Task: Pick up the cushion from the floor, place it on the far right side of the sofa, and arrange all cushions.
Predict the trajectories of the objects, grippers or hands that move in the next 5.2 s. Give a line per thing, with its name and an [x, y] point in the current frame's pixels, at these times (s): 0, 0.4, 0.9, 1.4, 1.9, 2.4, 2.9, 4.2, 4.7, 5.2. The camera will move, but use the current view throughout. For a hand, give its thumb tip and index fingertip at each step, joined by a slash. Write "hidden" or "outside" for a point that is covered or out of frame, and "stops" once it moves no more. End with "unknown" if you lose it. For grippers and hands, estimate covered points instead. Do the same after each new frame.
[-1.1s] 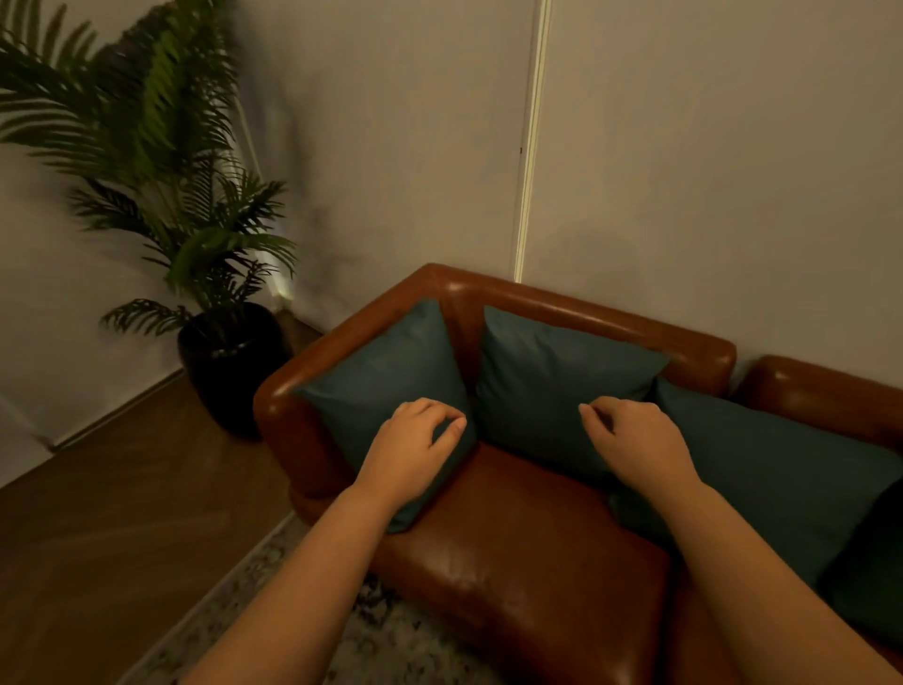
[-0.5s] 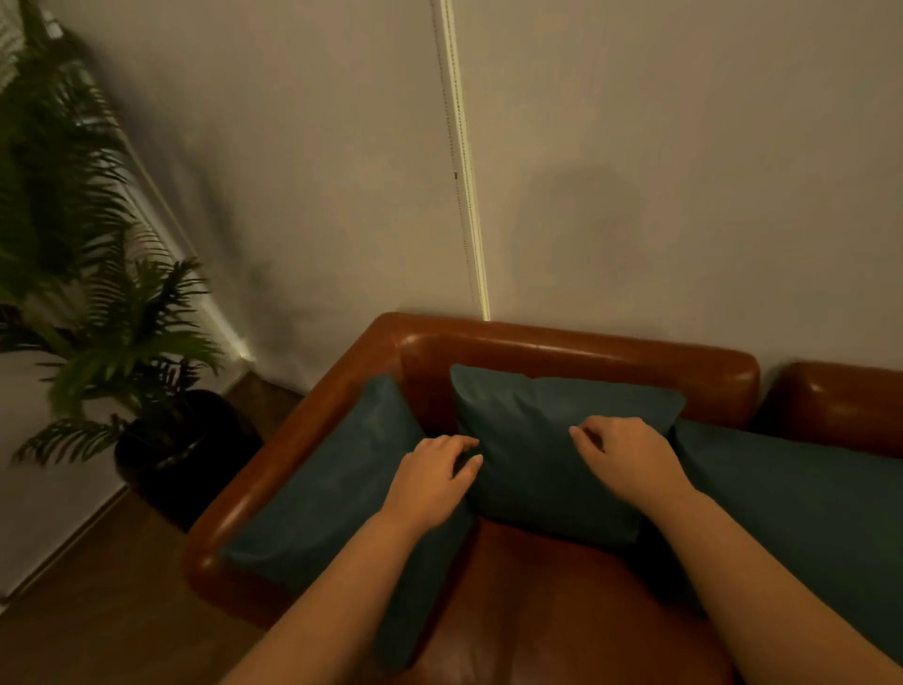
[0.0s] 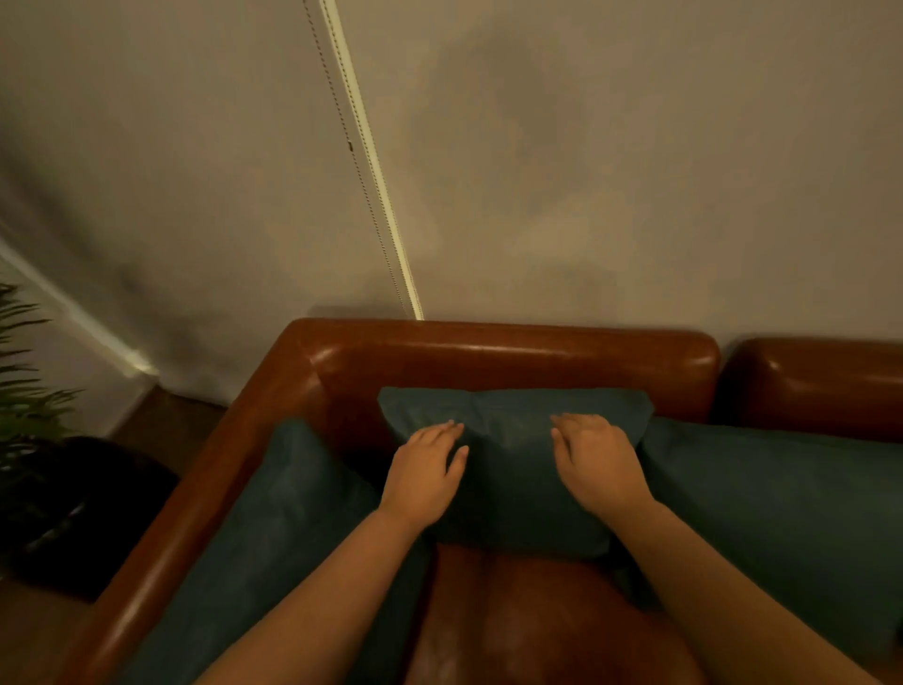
teal cushion: [514, 466] [512, 458] [513, 458] [512, 465] [510, 462] [517, 446] [523, 452] [535, 439] [537, 447] [537, 447]
left hand: [466, 443]/[461, 416] [500, 399]/[495, 376] [484, 397]/[482, 377] [435, 394]/[426, 376] [400, 408]/[371, 393] [393, 404]/[407, 439] [403, 474]/[414, 491] [415, 479]/[420, 505] [370, 490]/[374, 477] [229, 563]/[212, 522]
right hand: [557, 427]/[555, 424] [509, 409]/[520, 388] [505, 405]/[519, 397] [551, 397]/[562, 377] [581, 424]/[608, 400] [537, 427]/[543, 393] [528, 476]/[521, 448] [526, 479]/[516, 451] [468, 522]/[464, 484] [308, 588]/[334, 540]

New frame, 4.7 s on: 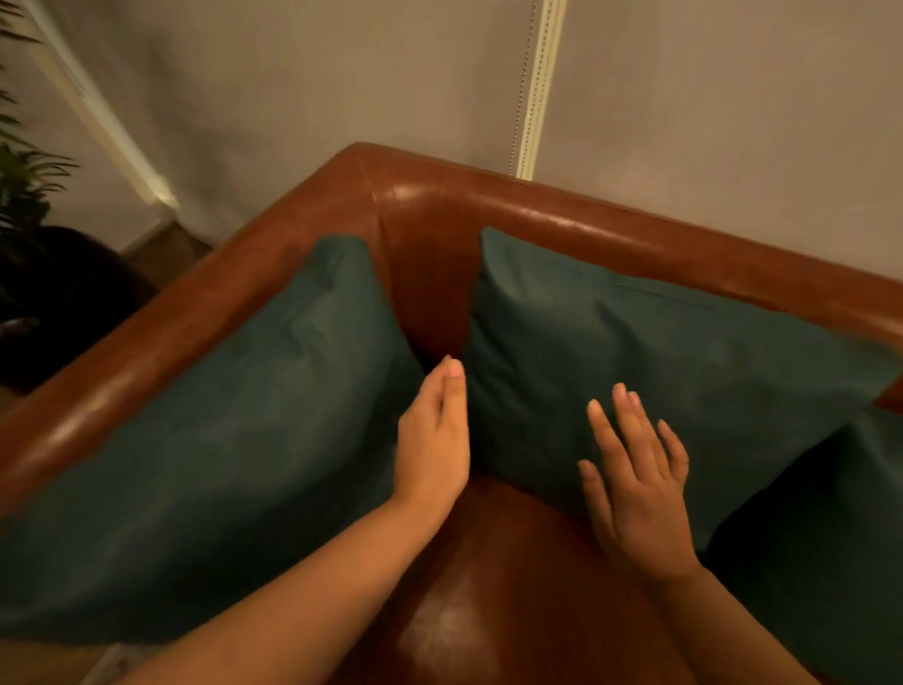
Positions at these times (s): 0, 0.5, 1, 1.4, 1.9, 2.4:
teal cushion: [254, 459] [254, 459] [254, 459] [304, 459] [308, 455] [299, 461]
left hand: [453, 361]/[450, 351] [222, 395]/[208, 331] [206, 430]/[200, 367] [310, 331]/[306, 284] [350, 293]/[333, 246] [245, 364]/[248, 306]
right hand: [589, 450]/[599, 395] [329, 471]/[377, 418] [317, 479]/[364, 426] [316, 393]/[374, 358] [282, 400]/[348, 360] [294, 425]/[349, 380]

